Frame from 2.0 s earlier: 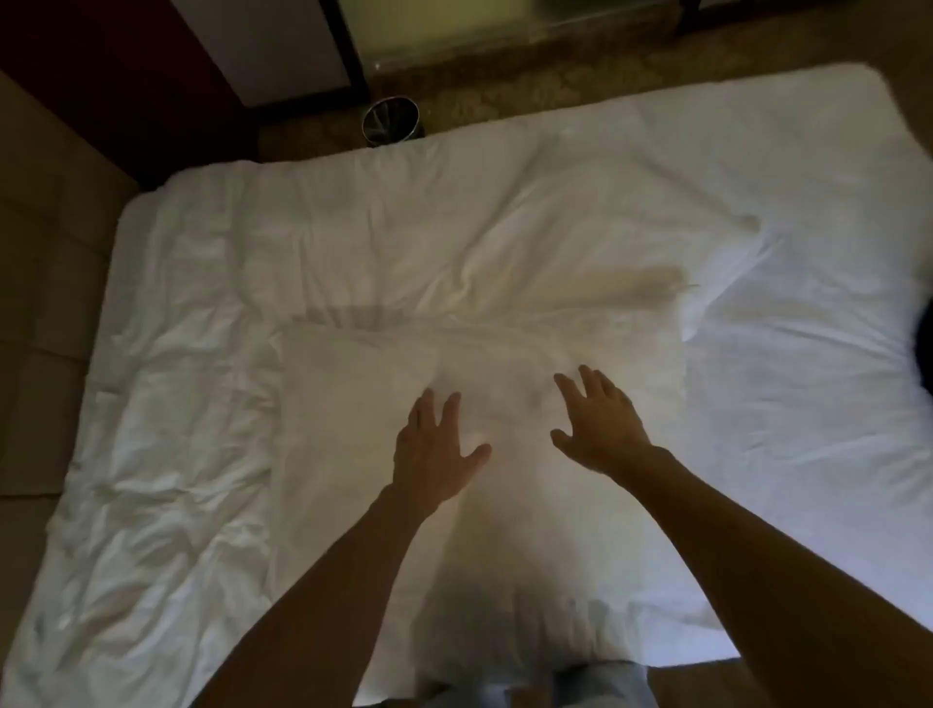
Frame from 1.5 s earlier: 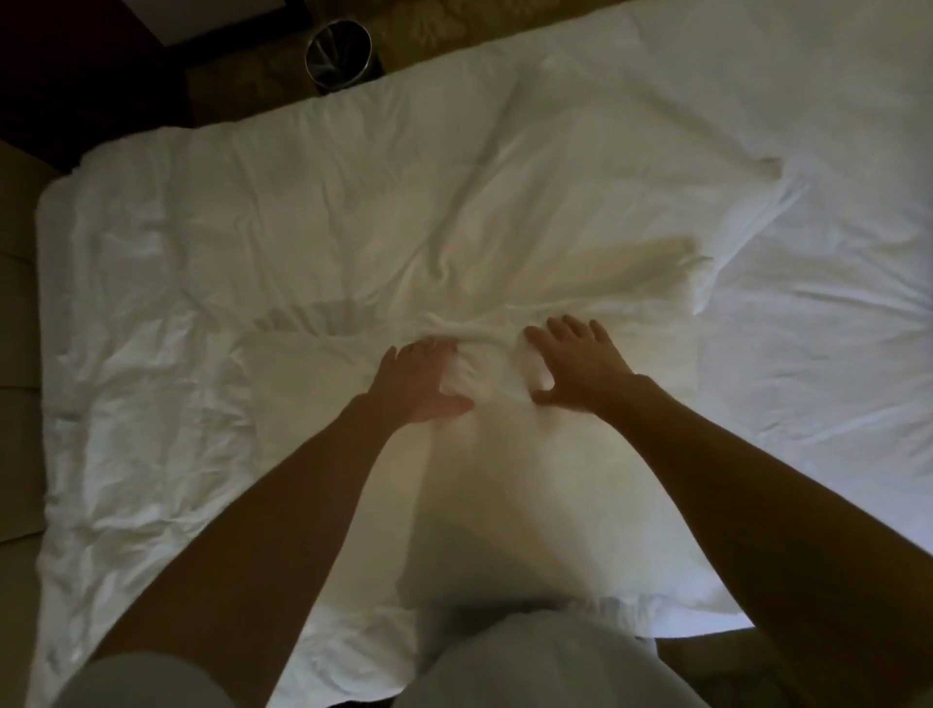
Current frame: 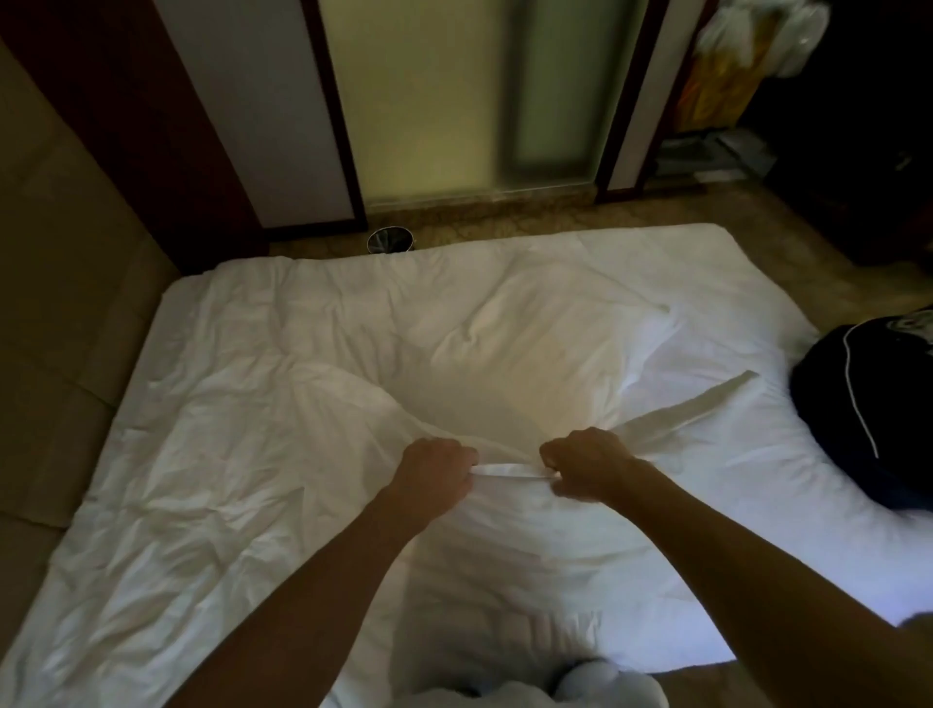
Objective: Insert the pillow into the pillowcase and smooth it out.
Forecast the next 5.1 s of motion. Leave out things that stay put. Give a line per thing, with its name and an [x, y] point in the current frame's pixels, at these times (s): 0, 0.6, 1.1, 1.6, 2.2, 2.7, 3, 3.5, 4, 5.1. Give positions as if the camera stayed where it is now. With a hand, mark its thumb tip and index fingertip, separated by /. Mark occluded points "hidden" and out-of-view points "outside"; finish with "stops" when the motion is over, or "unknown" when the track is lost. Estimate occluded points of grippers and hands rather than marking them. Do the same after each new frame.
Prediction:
white pillow: [510, 511] [506, 519] [505, 535] [495, 531] [500, 530] [496, 531] [494, 528] [511, 533] [562, 532] [562, 550]
left hand: [466, 476]/[465, 463] [428, 512]/[441, 504] [441, 531]/[456, 528] [432, 469]/[424, 466] [315, 459]/[307, 419] [287, 464]/[267, 413] [342, 464]/[303, 422] [519, 506]/[494, 477] [498, 526]/[459, 499] [513, 546]/[477, 509]
right hand: [555, 477]/[554, 463] [581, 495]/[578, 476] [531, 478]/[552, 475] [505, 523]/[497, 484] [507, 523]/[502, 492] [512, 541]/[511, 503] [510, 536]/[510, 498] [530, 507]/[546, 483] [668, 447]/[677, 439] [600, 490]/[587, 470]

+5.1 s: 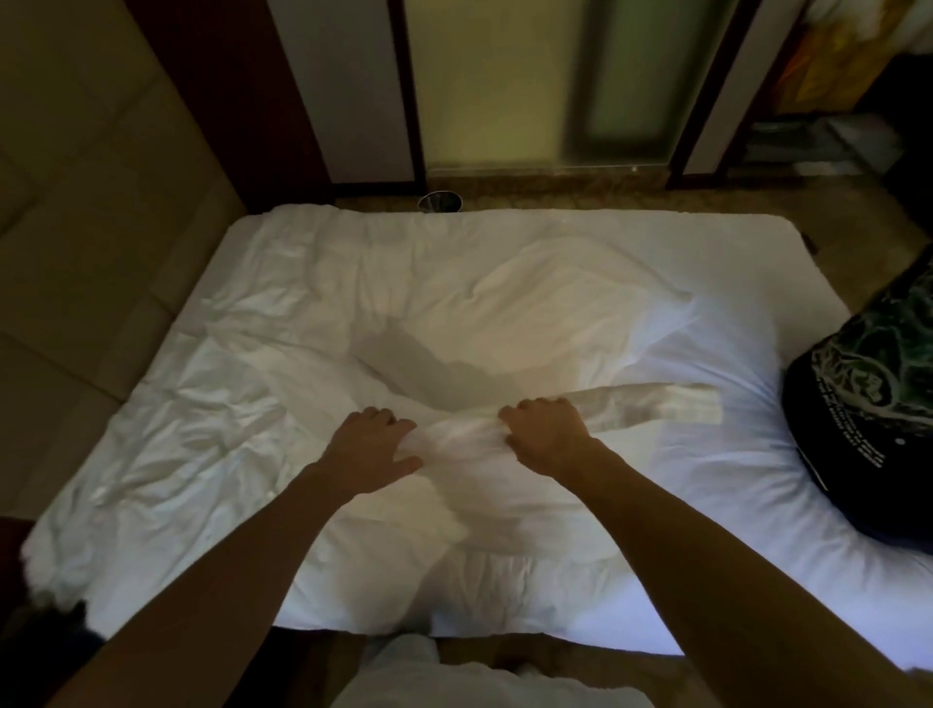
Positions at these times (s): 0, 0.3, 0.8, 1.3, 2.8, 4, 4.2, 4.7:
white pillow: [466, 474] [456, 470] [425, 463] [400, 412] [62, 415] outside outside outside
left hand: [422, 460]/[408, 429] [350, 410]/[365, 408] [332, 379]/[341, 365] [278, 328]/[284, 321] outside outside outside outside
right hand: [513, 429]/[509, 412] [514, 453]/[519, 429] [519, 451]/[518, 444] [499, 354]/[504, 346] [128, 273]/[119, 267] outside outside outside

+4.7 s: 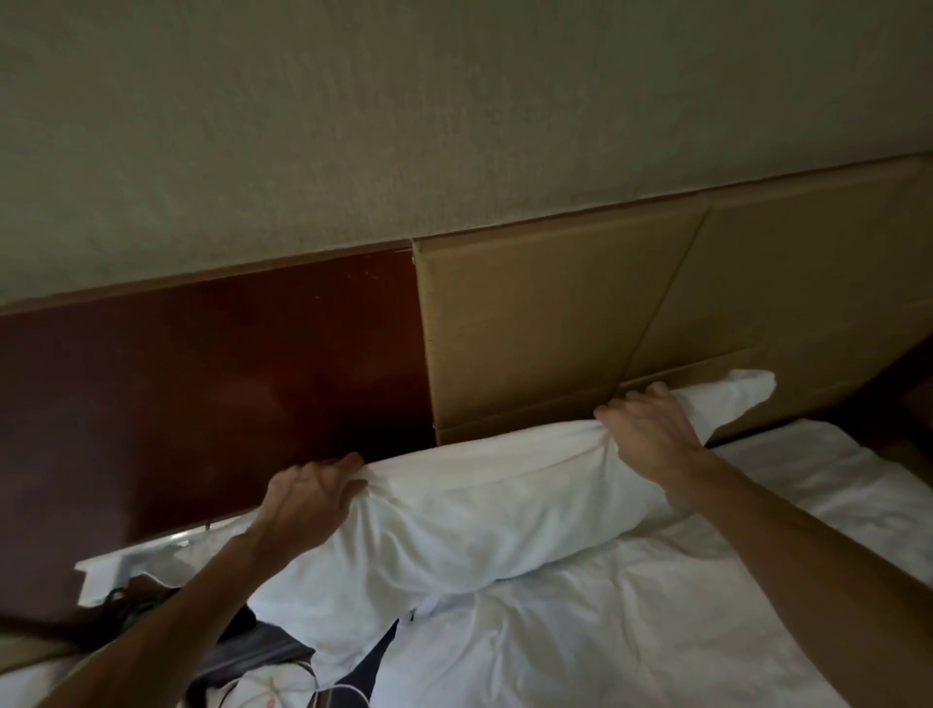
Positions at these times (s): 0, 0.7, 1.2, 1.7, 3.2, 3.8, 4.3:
left hand: [360, 485]/[355, 469] [365, 493]/[373, 460] [499, 544]/[518, 526] [591, 593]/[617, 573] [414, 568]/[400, 514] [341, 611]/[336, 570] [347, 611]/[351, 568]
right hand: [622, 427]/[606, 423] [608, 457]/[585, 421] [605, 511]/[599, 453] [686, 614]/[704, 563] [516, 557]/[497, 526] [435, 584]/[425, 546] [431, 574]/[425, 527]

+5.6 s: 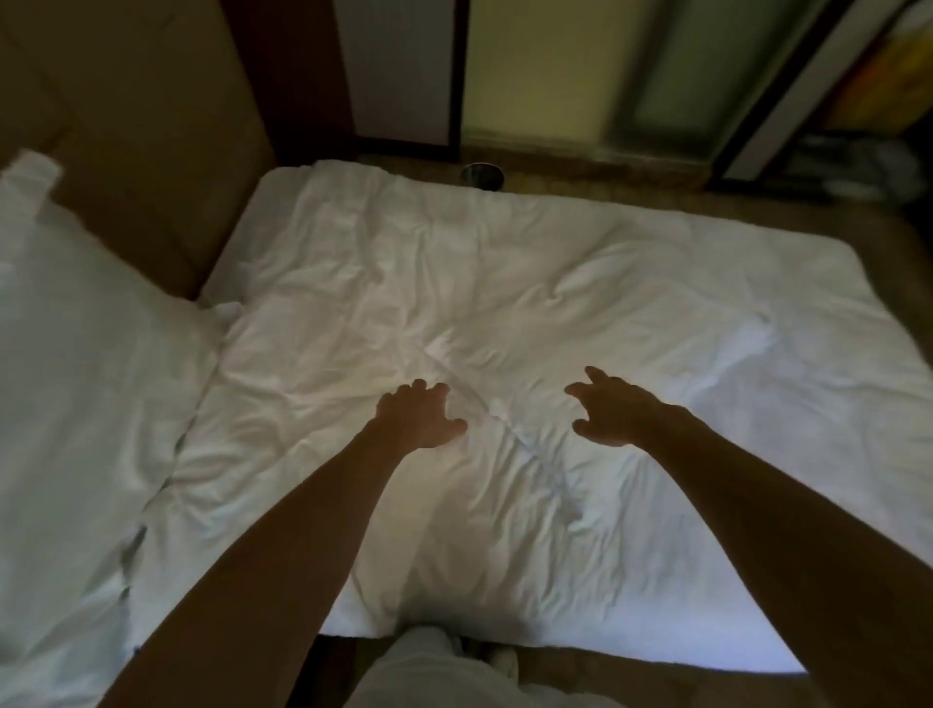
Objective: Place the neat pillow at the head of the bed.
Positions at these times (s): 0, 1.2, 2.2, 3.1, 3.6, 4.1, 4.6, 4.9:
white pillow: [598, 350] [598, 350] [602, 337] [596, 286] [524, 344] [494, 367] [504, 354] [507, 361]
left hand: [466, 424]/[441, 391] [548, 322]/[515, 312] [537, 314]/[512, 302] [558, 240]/[572, 248] [410, 322]/[448, 302] [409, 367]/[416, 358] [391, 333]/[391, 278] [402, 335]/[395, 326]
right hand: [574, 421]/[569, 384] [638, 322]/[633, 299] [593, 327]/[594, 302] [619, 231]/[610, 234] [545, 275]/[525, 276] [537, 307]/[524, 310] [570, 283]/[554, 287] [540, 314]/[535, 316]

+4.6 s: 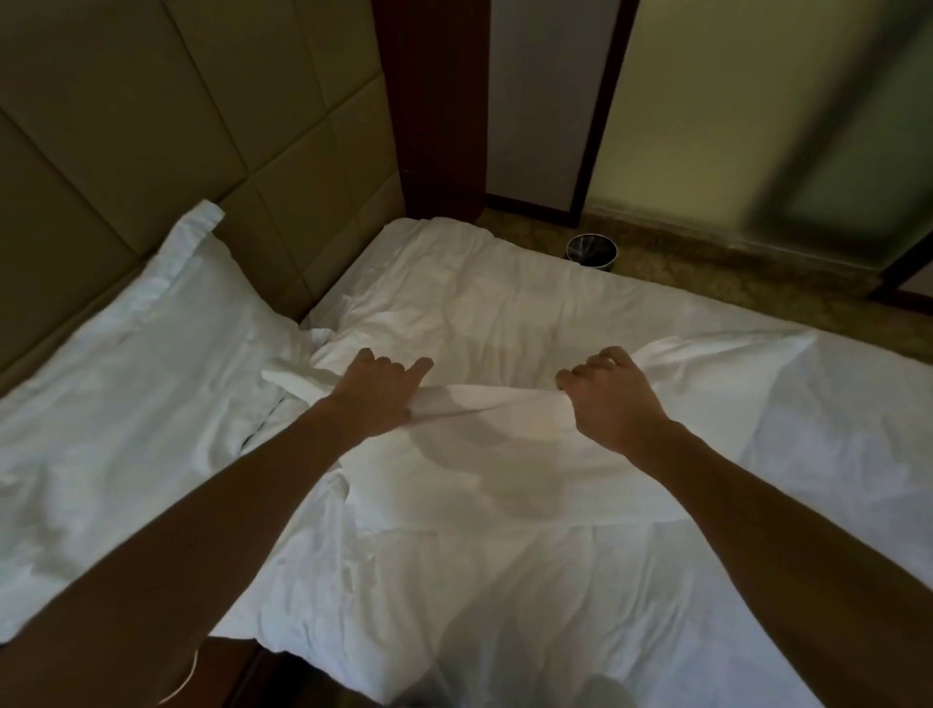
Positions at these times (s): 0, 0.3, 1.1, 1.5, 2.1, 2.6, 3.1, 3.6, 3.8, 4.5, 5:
white pillow: [525, 453] [526, 460] [545, 452] [561, 453] [531, 462] [572, 455] [601, 457] [633, 465] [639, 479] [592, 492] [544, 512]
left hand: [413, 408]/[427, 356] [421, 412]/[419, 401] [321, 446]/[305, 414] [379, 414]/[356, 394] [438, 453]/[436, 427] [597, 409]/[582, 386] [655, 446]/[615, 405] [695, 446]/[635, 401] [690, 452]/[670, 391] [538, 484]/[543, 426] [426, 494]/[441, 464]
right hand: [600, 404]/[583, 404] [560, 428]/[558, 427] [451, 417]/[443, 408] [455, 421]/[456, 412] [620, 402]/[609, 388] [658, 422]/[652, 418] [747, 391]/[730, 366] [804, 399]/[807, 391] [771, 403]/[769, 372] [656, 442]/[633, 417] [623, 483]/[595, 450]

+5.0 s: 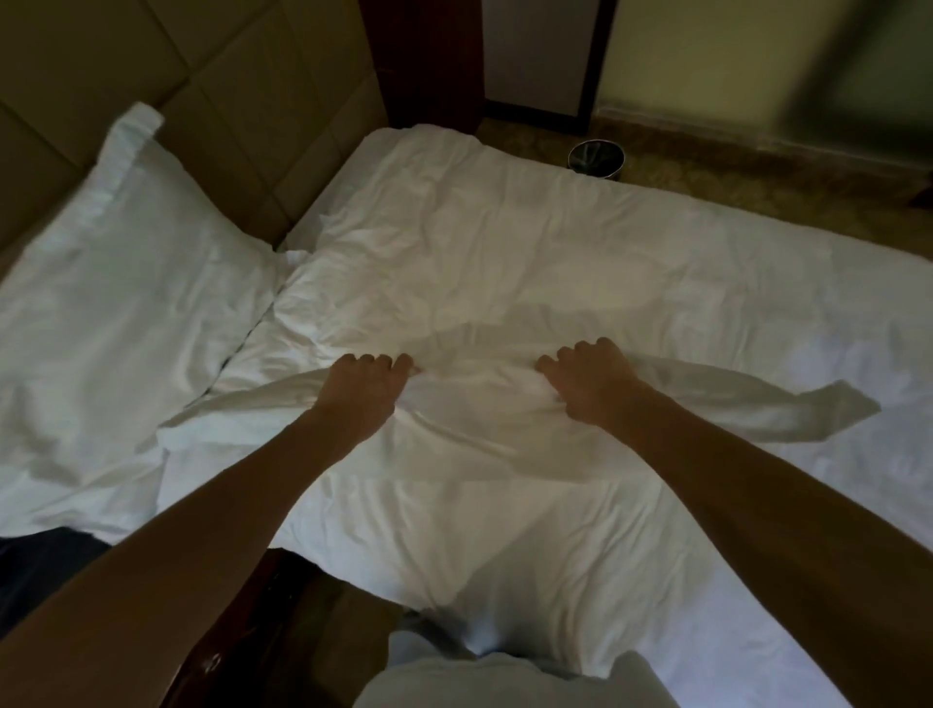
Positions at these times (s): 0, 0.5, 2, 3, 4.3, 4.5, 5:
white pillow: [481, 416] [489, 395] [527, 413] [486, 434] [499, 391] [512, 385] [521, 376]
left hand: [368, 402]/[384, 373] [382, 382]/[375, 352] [469, 380]/[453, 341] [378, 409]/[371, 376] [337, 368]/[350, 318] [335, 369]/[346, 321] [381, 334]/[373, 296]
right hand: [570, 389]/[545, 357] [620, 365]/[606, 345] [586, 371]/[617, 348] [564, 382]/[547, 349] [653, 345]/[643, 331] [641, 346]/[634, 325] [660, 312]/[656, 300]

